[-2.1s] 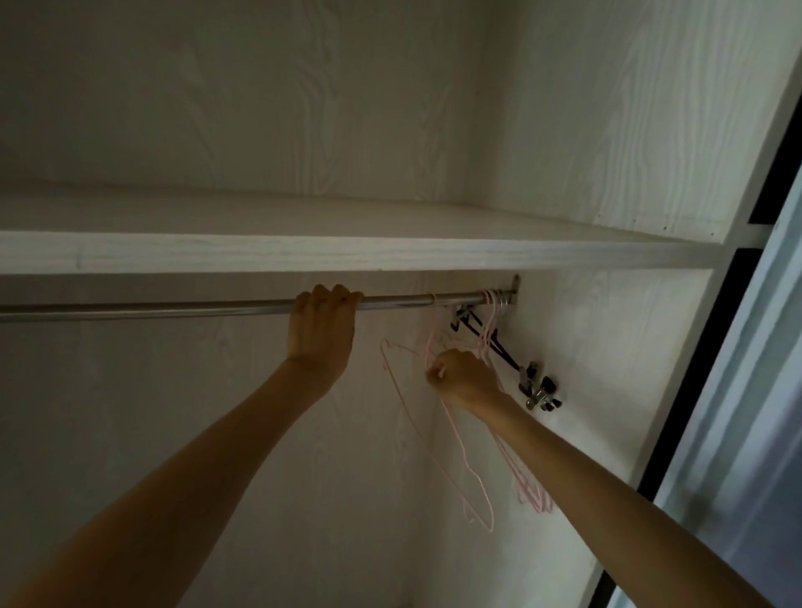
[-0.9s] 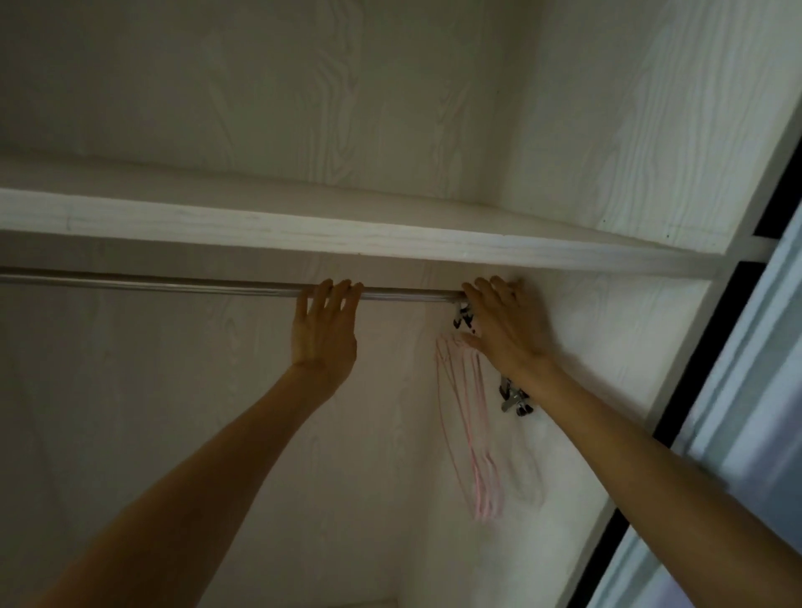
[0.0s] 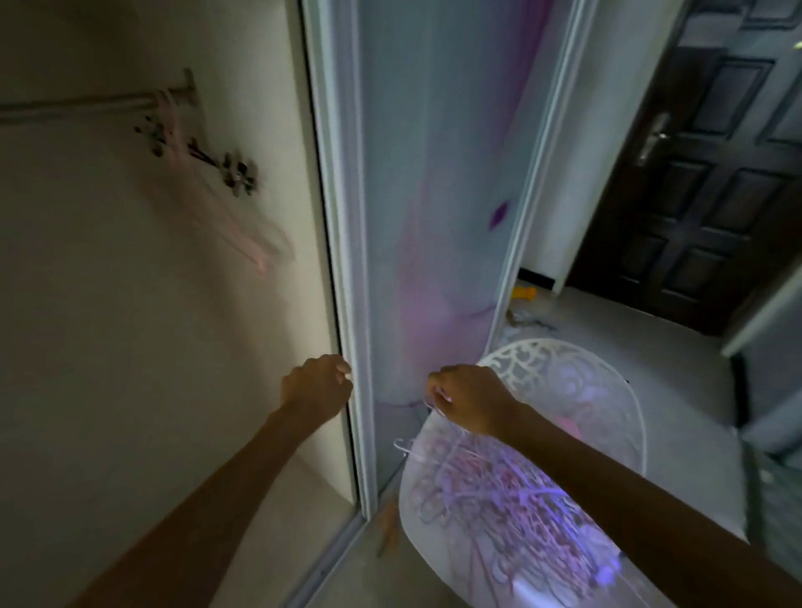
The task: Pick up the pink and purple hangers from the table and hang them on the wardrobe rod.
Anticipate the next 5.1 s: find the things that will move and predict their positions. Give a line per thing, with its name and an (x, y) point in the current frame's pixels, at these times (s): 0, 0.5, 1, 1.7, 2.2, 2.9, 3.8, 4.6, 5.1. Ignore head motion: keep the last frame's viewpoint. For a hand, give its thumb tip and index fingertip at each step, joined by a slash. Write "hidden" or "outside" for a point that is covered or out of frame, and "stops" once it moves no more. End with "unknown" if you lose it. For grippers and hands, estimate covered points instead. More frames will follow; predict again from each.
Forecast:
pink plastic clip hanger: hidden (557, 430) (557, 430) (557, 430) (556, 433) (591, 419) (545, 419) (448, 459) (443, 445)
purple plastic clip hanger: hidden (508, 498) (508, 498) (508, 498) (508, 498) (503, 481) (520, 459) (508, 479) (510, 462)
left hand: (342, 377)/(351, 368) (492, 450)/(488, 444) (473, 463)/(445, 444) (472, 439)/(472, 440) (483, 438)/(461, 420) (510, 477)/(513, 465) (535, 413)/(540, 406) (436, 452)/(441, 446) (427, 437)/(432, 431)
right hand: (436, 386)/(434, 388) (620, 480)/(611, 476) (581, 461)/(592, 457) (561, 488)/(558, 472) (587, 454)/(585, 452) (619, 425)/(614, 423) (570, 411)/(562, 407) (507, 514)/(518, 489) (501, 486)/(512, 468)

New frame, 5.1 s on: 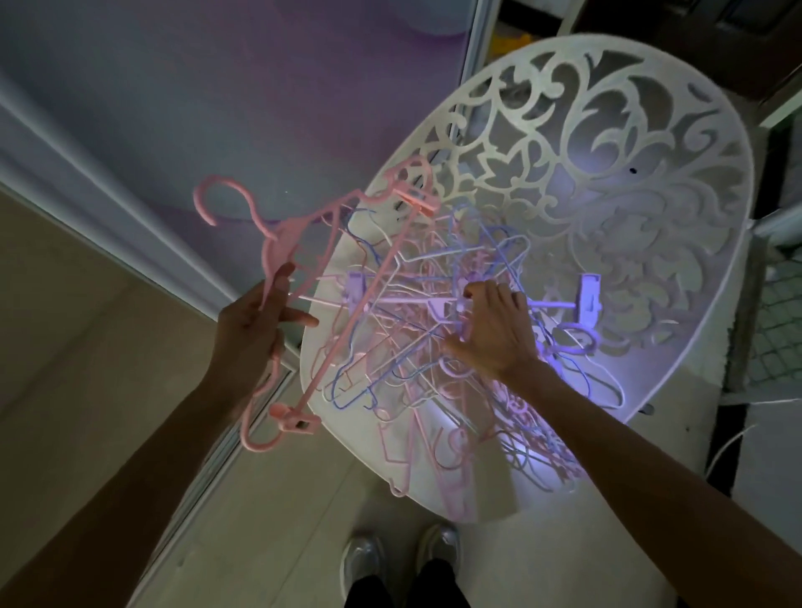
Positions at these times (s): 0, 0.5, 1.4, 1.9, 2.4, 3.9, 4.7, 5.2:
pink plastic clip hanger: (320, 288) (296, 260) (293, 328) (336, 312) (340, 293) hidden hidden hidden
purple plastic clip hanger: (464, 302) (458, 277) (465, 310) (485, 310) (512, 310) hidden hidden hidden
left hand: (281, 276)/(296, 262) (248, 254)/(260, 232) (303, 334)/(287, 293) (378, 316)/(370, 322) (377, 309)/(368, 313) unknown
right hand: (448, 338)/(468, 307) (454, 307)/(458, 283) (441, 319)/(454, 289) (460, 324)/(465, 296) (506, 335)/(485, 296) unknown

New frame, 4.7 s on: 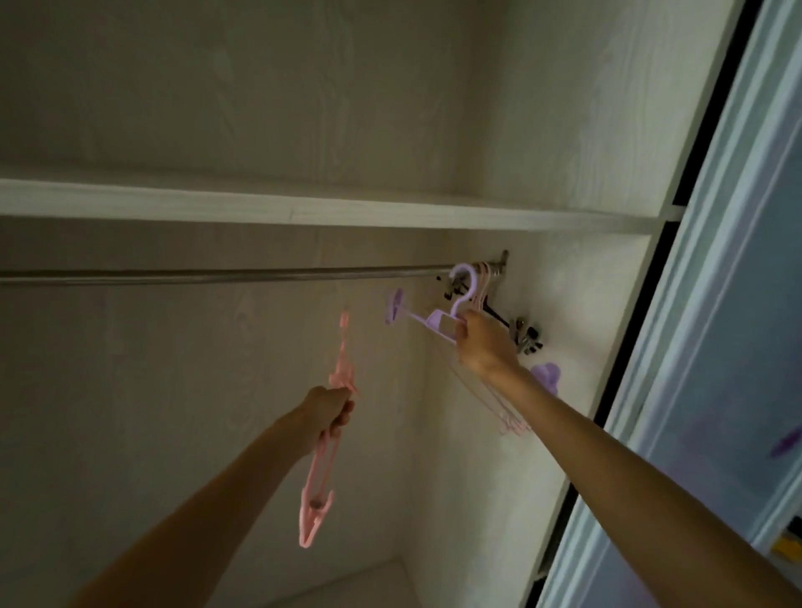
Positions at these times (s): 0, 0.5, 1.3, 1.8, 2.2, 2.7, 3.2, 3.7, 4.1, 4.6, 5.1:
pink plastic clip hanger: (330, 432) (330, 404) (337, 403) (340, 409) (349, 441) (431, 366) (446, 348) (429, 348) (460, 341) (457, 335) (465, 343)
purple plastic clip hanger: (451, 332) (436, 317) (451, 314) (478, 319) stops
left hand: (346, 396)/(349, 407) (342, 375)/(346, 386) (345, 371)/(350, 383) (356, 378)/(358, 394) (328, 428)/(317, 424) (363, 294)/(369, 258) (342, 286)/(352, 276) (341, 306)/(349, 282) (349, 295)/(352, 274) (360, 304)/(361, 258) (480, 503)/(479, 491)
right hand: (456, 320)/(451, 325) (436, 314)/(437, 308) (459, 287)/(452, 261) (423, 312)/(422, 296) (365, 420)/(350, 413) (431, 322)/(429, 336) (439, 307)/(439, 309) (433, 295)/(434, 264) (464, 287)/(463, 259) (465, 295)/(466, 276) (587, 561)/(580, 548)

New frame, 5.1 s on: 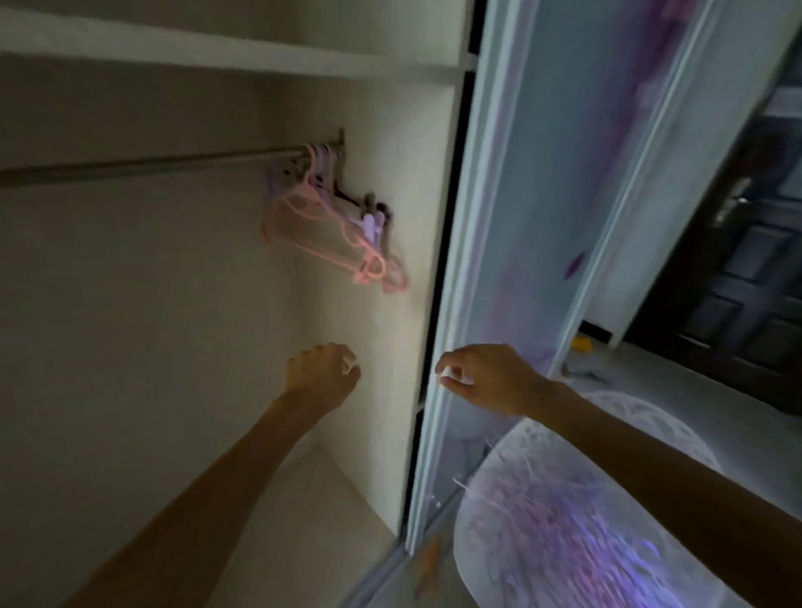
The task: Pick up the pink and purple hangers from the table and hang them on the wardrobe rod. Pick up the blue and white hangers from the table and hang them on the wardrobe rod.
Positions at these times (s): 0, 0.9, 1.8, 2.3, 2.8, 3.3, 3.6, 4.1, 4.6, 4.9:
blue and pink wire hangers: hidden (623, 559) (623, 559) (623, 559) (614, 541) (635, 539) (635, 539) (635, 539) (616, 534) (613, 543)
white wire hanger: hidden (573, 498) (565, 507) (570, 503) (558, 510) (555, 520) (555, 520) (578, 511) (564, 509) (559, 508)
left hand: (356, 364)/(355, 356) (529, 515)/(528, 513) (551, 491)/(548, 491) (566, 479)/(563, 479) (550, 483)/(556, 487) (555, 535)/(534, 502) (543, 526)/(531, 514) (575, 491)/(578, 493) (580, 484)/(583, 485) (571, 483)/(569, 485)
right hand: (440, 376)/(436, 371) (667, 554)/(659, 555) (644, 550)/(639, 547) (653, 550)/(649, 529) (597, 531)/(625, 504) (656, 569)/(656, 573) outside/(656, 606) (621, 520)/(640, 505) (576, 506)/(617, 495) (585, 510)/(607, 507)

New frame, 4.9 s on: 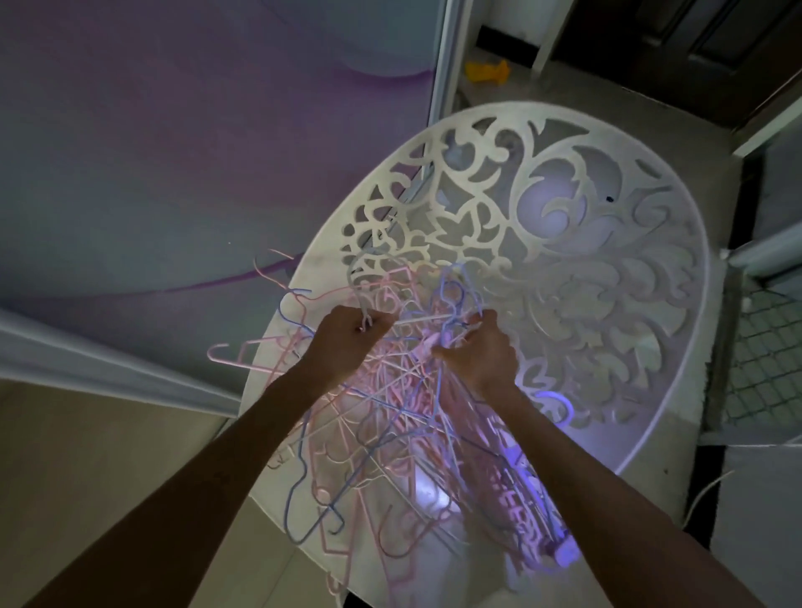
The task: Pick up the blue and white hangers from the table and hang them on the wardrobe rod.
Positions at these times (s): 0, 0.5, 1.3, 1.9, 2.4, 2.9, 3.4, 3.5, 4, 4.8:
blue and pink wire hangers: (470, 382) (513, 382) (521, 372) (516, 384) (516, 384) (515, 381) (501, 341) (501, 345) (511, 391) (513, 362)
white wire hanger: (380, 355) (370, 336) (374, 349) (364, 363) (364, 363) (354, 341) (339, 325) (341, 311) (342, 337) (350, 370)
left hand: (392, 313)/(395, 312) (371, 283)/(374, 295) (373, 300)/(370, 316) (374, 379)/(346, 342) (397, 471)/(382, 441) (373, 426)/(374, 412) (353, 402)/(355, 392) (355, 399)/(357, 387) (346, 406)/(350, 397) outside/(543, 424)
right hand: (430, 341)/(470, 323) (477, 321)/(524, 310) (471, 332)/(542, 297) (550, 406)/(576, 362) (471, 468)/(484, 431) (479, 444)/(465, 404) (465, 391)/(442, 359) (460, 390)/(440, 357) (476, 422)/(447, 390) (504, 334)/(493, 320)

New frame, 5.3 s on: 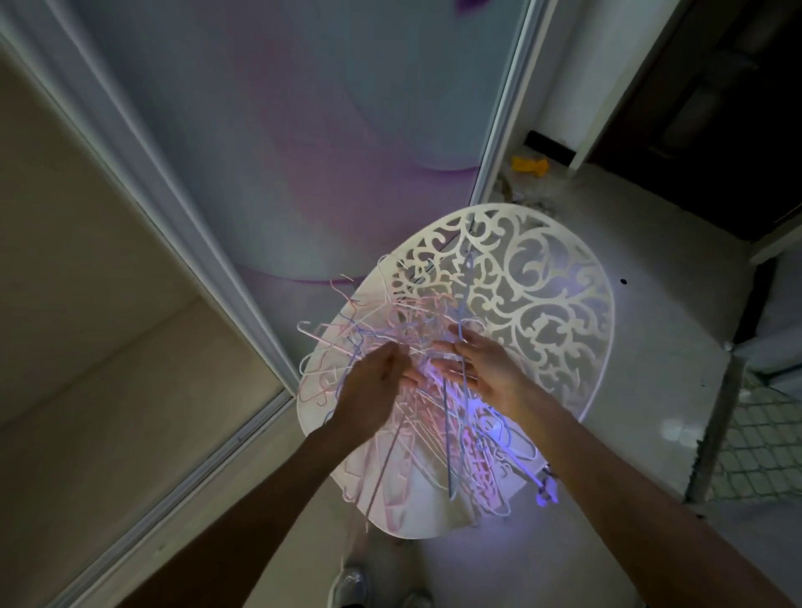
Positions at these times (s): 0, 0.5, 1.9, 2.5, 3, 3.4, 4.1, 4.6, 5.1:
blue and pink wire hangers: (445, 382) (365, 418) (247, 402) (226, 369) (211, 377) (248, 375) (381, 383) (405, 370) (407, 373)
white wire hanger: (391, 323) (391, 323) (392, 329) (414, 330) (403, 336) (407, 360) (554, 393) (537, 365) (565, 363)
left hand: (404, 345)/(415, 367) (351, 356)/(354, 362) (255, 311)/(257, 332) (272, 295)/(273, 319) (248, 324)/(223, 363) (272, 341)/(274, 361) (406, 327)/(403, 336) (437, 369)/(419, 340) (430, 379)/(417, 369)
right hand: (449, 338)/(442, 326) (350, 386)/(341, 367) (384, 309)/(382, 300) (415, 308)/(409, 306) (392, 323)/(392, 317) (401, 349)/(395, 351) (553, 343)/(547, 338) (533, 322)/(531, 327) (556, 309)/(550, 321)

